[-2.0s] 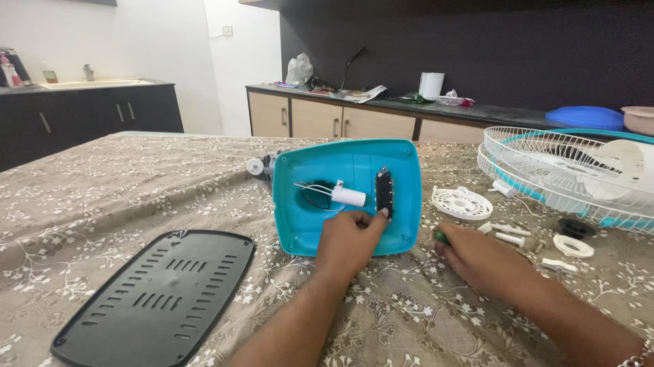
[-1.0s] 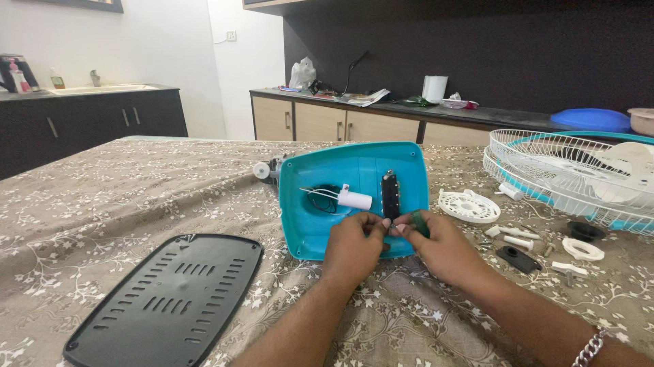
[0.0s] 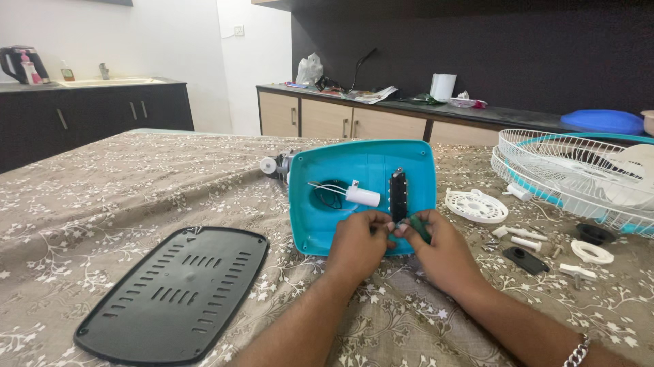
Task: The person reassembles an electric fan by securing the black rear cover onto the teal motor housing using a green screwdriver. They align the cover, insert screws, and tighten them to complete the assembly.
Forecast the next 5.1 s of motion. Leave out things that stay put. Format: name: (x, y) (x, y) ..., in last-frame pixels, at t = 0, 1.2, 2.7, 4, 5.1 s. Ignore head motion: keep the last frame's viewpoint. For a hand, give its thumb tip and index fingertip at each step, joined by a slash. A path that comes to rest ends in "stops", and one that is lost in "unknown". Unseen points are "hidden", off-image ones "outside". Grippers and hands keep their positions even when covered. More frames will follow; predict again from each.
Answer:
green screwdriver: (420, 229) (426, 226) (443, 223) stops
left hand: (388, 227)/(390, 224) (400, 242)/(397, 227) (402, 234)/(397, 228) (405, 234)/(397, 227) (402, 234)/(405, 228)
right hand: (405, 227)/(409, 225) (405, 231)/(407, 227) (428, 226)/(415, 223) (426, 228)/(426, 233) (426, 226)/(425, 225)

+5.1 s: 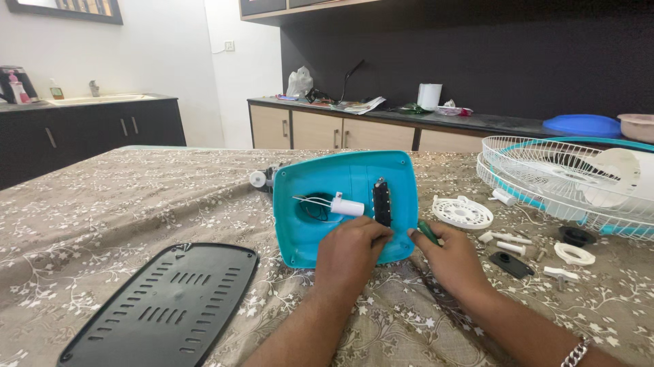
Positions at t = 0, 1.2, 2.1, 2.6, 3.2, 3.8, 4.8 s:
green screwdriver: (428, 232) (427, 233) (426, 234) (425, 235) (430, 232) (441, 223) (412, 266)
left hand: (387, 241)/(391, 235) (390, 247)/(388, 222) (386, 243)/(388, 213) (387, 241)/(389, 212) (391, 242)/(391, 213) (387, 238)/(380, 197) (381, 246)/(391, 179)
right hand: (412, 232)/(411, 231) (409, 233)/(412, 226) (409, 233)/(412, 224) (408, 235)/(409, 228) (418, 233)/(420, 226) (454, 205)/(434, 210) (410, 247)/(398, 262)

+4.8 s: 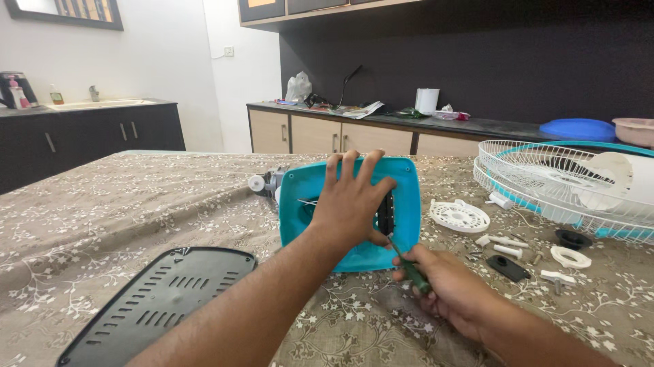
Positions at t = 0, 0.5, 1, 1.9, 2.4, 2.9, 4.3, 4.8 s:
green screwdriver: (411, 270) (415, 272) (411, 263) (416, 258) (415, 259) (418, 261) (404, 248) (403, 247)
left hand: (380, 250)/(390, 184) (380, 250)/(395, 193) (386, 246)/(384, 231) (384, 249)/(398, 205) (385, 251)/(400, 214) (384, 252)/(398, 217) (386, 250)/(396, 209) (387, 240)/(396, 206)
right hand: (409, 251)/(398, 266) (410, 251)/(400, 271) (406, 242)/(395, 248) (404, 264)/(404, 244) (403, 265)/(406, 248) (404, 265)/(407, 249) (407, 260)/(406, 247) (403, 270)/(394, 248)

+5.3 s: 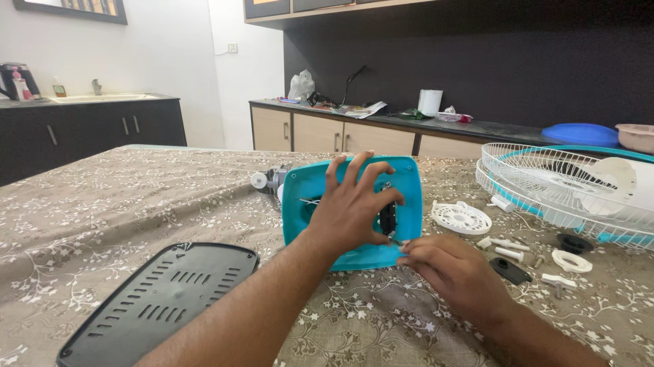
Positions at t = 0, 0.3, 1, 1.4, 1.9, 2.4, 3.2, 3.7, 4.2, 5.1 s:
green screwdriver: (403, 247) (418, 263) (407, 250) (401, 243) (401, 244) (418, 252) (416, 255) (413, 249) (405, 249) (407, 252)
right hand: (409, 268)/(408, 257) (417, 272)/(405, 255) (414, 264)/(409, 254) (411, 267)/(407, 256) (411, 267)/(408, 257) (406, 260)/(418, 245) (406, 264)/(426, 254) (415, 259)/(428, 253) (414, 248)/(422, 269) (414, 262)/(425, 273)

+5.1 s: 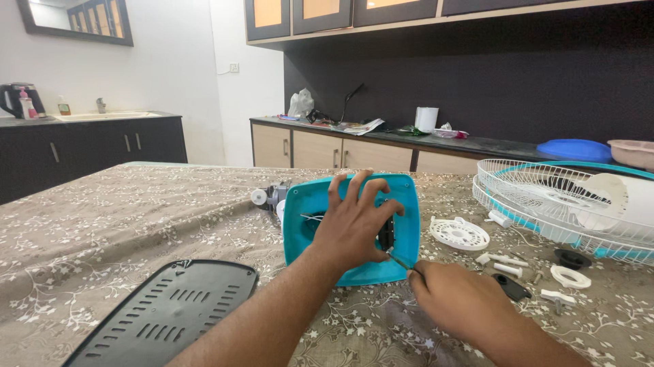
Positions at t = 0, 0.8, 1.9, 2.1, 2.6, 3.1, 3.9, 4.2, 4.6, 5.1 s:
green screwdriver: (407, 267) (403, 263) (396, 257) (405, 260) (400, 258) (427, 274) (487, 316) hidden hidden hidden
black vented cover: (167, 320) (167, 320) (167, 320) (167, 320) (167, 320) (167, 320) (167, 320) (162, 325) (155, 327) (180, 346)
bunch of small silver screws: (182, 264) (182, 264) (182, 264) (182, 264) (182, 264) (182, 264) (182, 264) (182, 264) (182, 264) (219, 284)
left hand: (383, 260)/(399, 214) (373, 185)/(354, 160) (366, 179)/(325, 191) (365, 177)/(327, 188) (365, 177)/(330, 186) (358, 177)/(330, 184) (177, 258)/(161, 250) (142, 293)/(127, 296) (124, 287)/(123, 302) (162, 297)/(175, 294)
right hand: (415, 277)/(425, 288) (411, 275)/(423, 283) (408, 263)/(400, 274) (406, 256)/(395, 264) (400, 256)/(398, 264) (408, 253)/(408, 267) (439, 280)/(453, 268) (381, 284)/(399, 276) (346, 307)/(367, 306) (355, 318)/(367, 304)

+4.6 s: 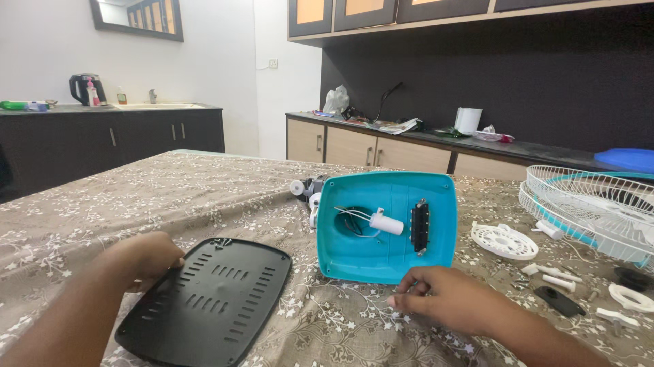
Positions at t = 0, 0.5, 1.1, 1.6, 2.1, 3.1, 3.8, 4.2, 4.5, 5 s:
black vented cover: (209, 301) (236, 320) (418, 337) (433, 345) (447, 335) stops
bunch of small silver screws: (222, 243) (263, 268) (440, 308) (453, 311) hidden hidden (499, 291) (510, 284) (506, 289) hidden
left hand: (179, 262)/(178, 276) (214, 274)/(224, 273) (385, 290)/(389, 288) (439, 320)/(433, 285) (458, 324)/(463, 309) (453, 317)/(463, 304) (485, 285)/(479, 268) (459, 319)/(445, 305) (474, 278)/(467, 277) (474, 252)/(459, 260)
right hand: (390, 301)/(408, 303) (400, 313)/(410, 302) (455, 337)/(449, 307) (462, 295)/(462, 287) (476, 244)/(475, 254) (490, 251)/(476, 258) (502, 268)/(482, 261) (520, 256)/(484, 254) (518, 263)/(485, 263) (482, 239)/(480, 254)

